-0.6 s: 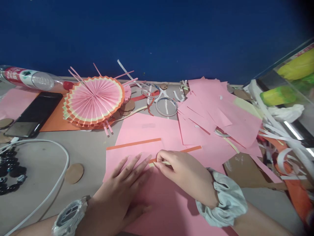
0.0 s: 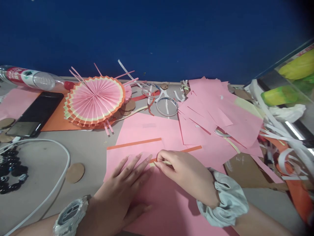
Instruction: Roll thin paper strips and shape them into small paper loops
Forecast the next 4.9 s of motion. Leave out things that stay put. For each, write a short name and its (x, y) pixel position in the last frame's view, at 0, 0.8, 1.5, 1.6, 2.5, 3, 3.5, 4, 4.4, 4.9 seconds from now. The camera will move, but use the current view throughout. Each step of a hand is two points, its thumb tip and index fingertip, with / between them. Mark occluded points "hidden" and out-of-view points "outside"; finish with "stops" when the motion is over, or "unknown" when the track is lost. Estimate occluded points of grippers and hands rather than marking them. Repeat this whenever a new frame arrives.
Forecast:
pink paper sheet with orange border: (169, 197) (169, 196) (168, 195) (168, 196) (165, 199) (163, 199) (163, 203) (165, 199) (167, 194) (170, 179)
pale yellow paper strip: (166, 163) (167, 162) (166, 162) (162, 162) (156, 163) (157, 163) (158, 163) (159, 163) (163, 161) (164, 161)
left hand: (156, 199)/(163, 165) (156, 199)/(161, 165) (154, 193)/(160, 164) (154, 192)/(160, 163) (160, 199)/(163, 162) (161, 201)/(162, 161) (163, 202)/(162, 160) (159, 196)/(162, 162) (160, 197)/(163, 161) (151, 174)/(158, 162)
right hand: (171, 158)/(175, 165) (170, 157)/(175, 165) (171, 157)/(175, 165) (173, 154)/(179, 166) (175, 158)/(175, 167) (178, 161)/(172, 167) (178, 159)/(172, 163) (175, 158)/(176, 163) (177, 153)/(180, 160) (177, 154)/(179, 160)

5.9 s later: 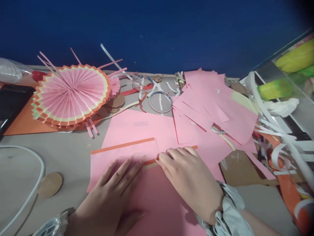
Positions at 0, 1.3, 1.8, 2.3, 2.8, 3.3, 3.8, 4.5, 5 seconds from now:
pink paper sheet with orange border: (165, 199) (174, 183) (180, 191) (181, 195) (181, 194) (183, 194) (183, 204) (186, 200) (188, 200)
pale yellow paper strip: (157, 164) (154, 170) (156, 162) (158, 166) (166, 159) (167, 159) (166, 160) (168, 159) (170, 156)
right hand: (175, 158)/(175, 165) (173, 157)/(172, 161) (173, 154)/(175, 159) (173, 155)/(175, 160) (182, 153)/(184, 157) (183, 150)/(186, 155) (183, 150)/(186, 156) (185, 148)/(187, 152) (193, 145)/(195, 147)

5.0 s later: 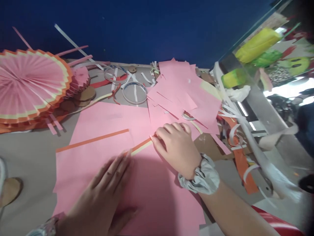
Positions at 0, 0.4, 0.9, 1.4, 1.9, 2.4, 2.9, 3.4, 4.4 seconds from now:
left hand: (144, 201)/(144, 160) (145, 204)/(143, 161) (146, 203)/(143, 160) (145, 204)/(143, 161) (146, 206)/(143, 161) stops
right hand: (166, 133)/(169, 136) (166, 134)/(169, 138) (166, 135)/(169, 139) (167, 137)/(171, 142) (167, 136)/(169, 141) (164, 136)/(168, 139) (164, 135)/(167, 138) (165, 135)/(168, 137) (169, 132)/(174, 134)

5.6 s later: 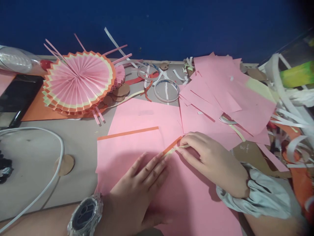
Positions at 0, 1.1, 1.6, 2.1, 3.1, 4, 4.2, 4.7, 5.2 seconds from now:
pink paper sheet with orange border: (184, 188) (182, 181) (184, 183) (184, 183) stops
left hand: (179, 212)/(179, 165) (171, 190)/(177, 165) (173, 197)/(176, 165) (174, 200)/(175, 165) (175, 200)/(176, 165) (175, 201)/(173, 162) (176, 202)/(175, 163) (179, 203)/(180, 167) (179, 204)/(180, 167)
right hand: (190, 145)/(194, 149) (188, 142)/(188, 142) (197, 137)/(197, 140) (194, 137)/(193, 140) (181, 141)/(187, 122) (188, 130)/(184, 123) (184, 135)/(183, 120) (179, 144)/(179, 119) (183, 144)/(178, 123)

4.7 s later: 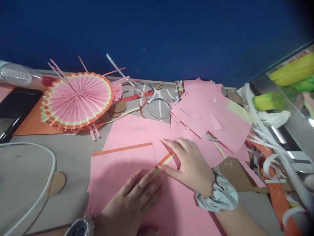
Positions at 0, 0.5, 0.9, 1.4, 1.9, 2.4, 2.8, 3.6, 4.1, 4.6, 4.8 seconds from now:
pink paper sheet with orange border: (179, 201) (178, 201) (178, 201) (178, 201) (178, 202) (178, 203) (176, 202) (169, 203) stops
pale yellow paper strip: (163, 166) (161, 167) (161, 168) (161, 168) (161, 168) (160, 168) (157, 168) (153, 168) stops
left hand: (170, 224)/(173, 185) (171, 226)/(172, 185) (171, 226)/(173, 186) (171, 226)/(173, 185) (170, 225)/(173, 185) (170, 226)/(173, 185) (167, 220)/(168, 183) (166, 227)/(177, 197) (165, 222)/(180, 205) (167, 226)/(180, 205) (167, 230)/(181, 206)
right hand: (172, 161)/(172, 136) (175, 161)/(171, 140) (178, 161)/(170, 141) (177, 160)/(170, 142) (181, 159)/(171, 142) (182, 152)/(173, 142) (176, 154)/(174, 142) (165, 166)/(163, 163) (163, 166)/(165, 162) (163, 165)/(163, 159) (164, 164)/(163, 160)

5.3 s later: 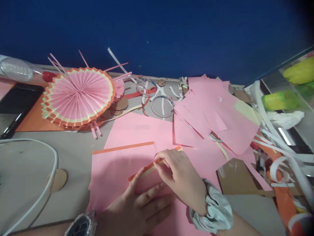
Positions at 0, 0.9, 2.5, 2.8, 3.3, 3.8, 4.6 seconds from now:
pink paper sheet with orange border: (172, 201) (170, 196) (109, 180) (132, 184) (136, 179) (128, 187) (128, 187)
pale yellow paper strip: (153, 168) (154, 180) (143, 191) (167, 199) (157, 207) (151, 223) (151, 223)
pale yellow paper strip: (128, 111) (128, 111) (128, 111) (128, 111) (125, 116) (146, 146) (159, 168)
left hand: (167, 218)/(181, 206) (168, 206)/(182, 203) (153, 203)/(162, 184) (164, 206)/(178, 191) (160, 212)/(166, 193) (128, 184)/(151, 201) (160, 197)/(156, 203)
right hand: (166, 162)/(165, 160) (177, 165)/(175, 166) unknown

